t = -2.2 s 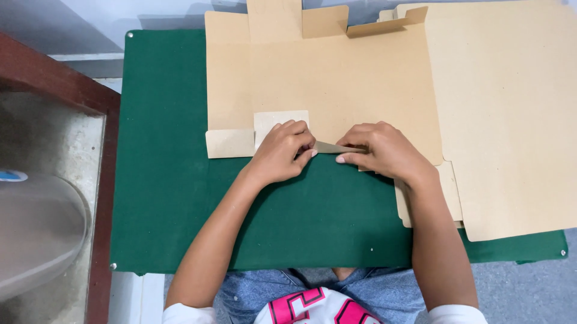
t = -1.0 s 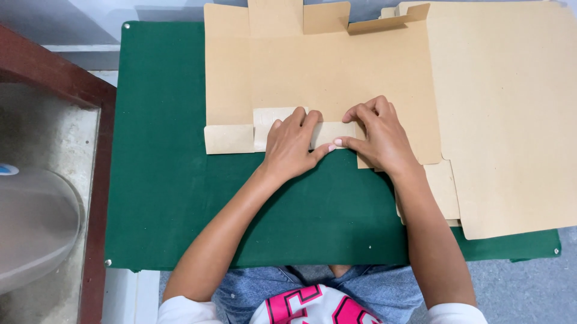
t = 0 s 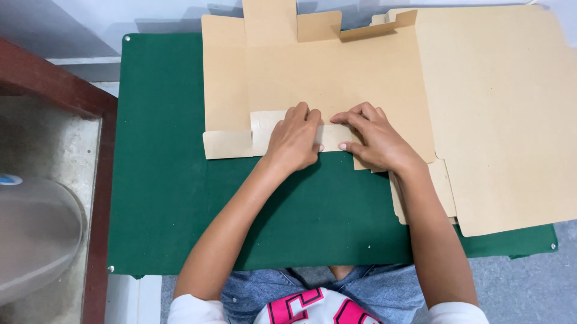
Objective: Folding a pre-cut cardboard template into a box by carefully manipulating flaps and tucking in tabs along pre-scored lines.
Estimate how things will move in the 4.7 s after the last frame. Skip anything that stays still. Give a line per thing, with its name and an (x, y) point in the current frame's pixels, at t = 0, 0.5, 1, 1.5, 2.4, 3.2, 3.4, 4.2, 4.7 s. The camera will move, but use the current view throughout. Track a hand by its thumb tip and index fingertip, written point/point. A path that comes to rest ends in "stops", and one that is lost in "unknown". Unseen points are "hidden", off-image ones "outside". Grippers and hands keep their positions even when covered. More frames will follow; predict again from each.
brown pre-cut cardboard box template: (315, 93) (314, 92) (314, 92) (314, 92) (317, 94) (312, 93) (307, 94) (300, 96) (298, 97)
left hand: (316, 148)/(318, 125) (311, 138)/(320, 127) (314, 138)/(318, 127) (320, 146)/(320, 127) (321, 148)/(318, 127) (313, 155)/(311, 152) (307, 162)/(306, 157) (318, 156)/(321, 157) (315, 155)/(316, 134)
right hand: (340, 149)/(334, 122) (343, 140)/(335, 121) (339, 137)/(332, 124) (336, 150)/(334, 124) (339, 140)/(340, 124) (376, 181)/(365, 146) (374, 181)/(364, 150) (380, 141)/(379, 133) (358, 162)/(359, 145)

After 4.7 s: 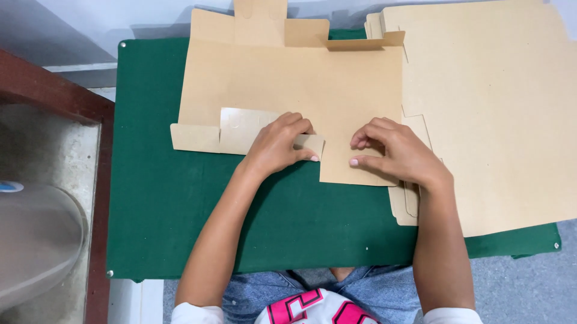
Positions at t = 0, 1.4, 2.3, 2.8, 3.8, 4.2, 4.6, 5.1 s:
left hand: (311, 158)/(311, 137) (310, 152)/(323, 157) (334, 177)/(326, 162) (332, 150)/(321, 157) (331, 162)/(324, 157) (333, 168)/(327, 164) (334, 159)/(327, 160) (335, 155)/(326, 146)
right hand: (354, 165)/(354, 148) (382, 192)/(361, 162) (368, 199)/(363, 165) (365, 170)/(362, 161) (353, 165)/(352, 161) (355, 173)/(349, 165) (354, 159)/(352, 158) (357, 154)/(362, 141)

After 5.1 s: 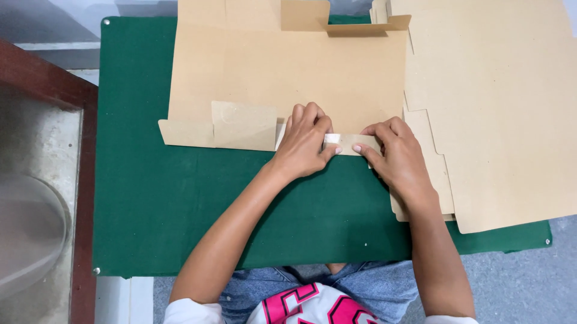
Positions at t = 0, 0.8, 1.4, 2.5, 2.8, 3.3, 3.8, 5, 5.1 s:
left hand: (336, 149)/(327, 139) (326, 149)/(326, 141) (330, 147)/(331, 152) (342, 151)/(348, 137) (340, 151)/(351, 137) (327, 148)/(344, 136) (327, 150)/(353, 135) (372, 152)/(370, 156) (378, 154)/(383, 152)
right hand: (359, 148)/(365, 135) (361, 153)/(371, 138) (364, 152)/(374, 133) (374, 150)/(371, 136) (375, 147)/(372, 135) (368, 156)/(366, 136) (369, 158)/(367, 137) (400, 184)/(390, 159) (398, 181)/(390, 158)

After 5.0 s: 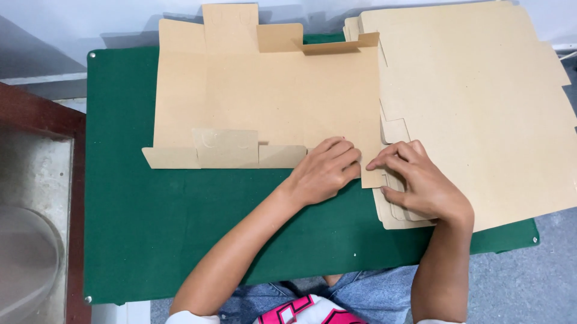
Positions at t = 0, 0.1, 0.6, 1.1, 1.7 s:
left hand: (355, 164)/(353, 168) (360, 166)/(364, 164) (354, 166)/(359, 156) (355, 160)/(357, 149) (357, 160)/(358, 150)
right hand: (384, 193)/(373, 170) (382, 191)/(373, 169) (374, 176)/(370, 166) (373, 163)/(380, 160) (373, 165)/(380, 157)

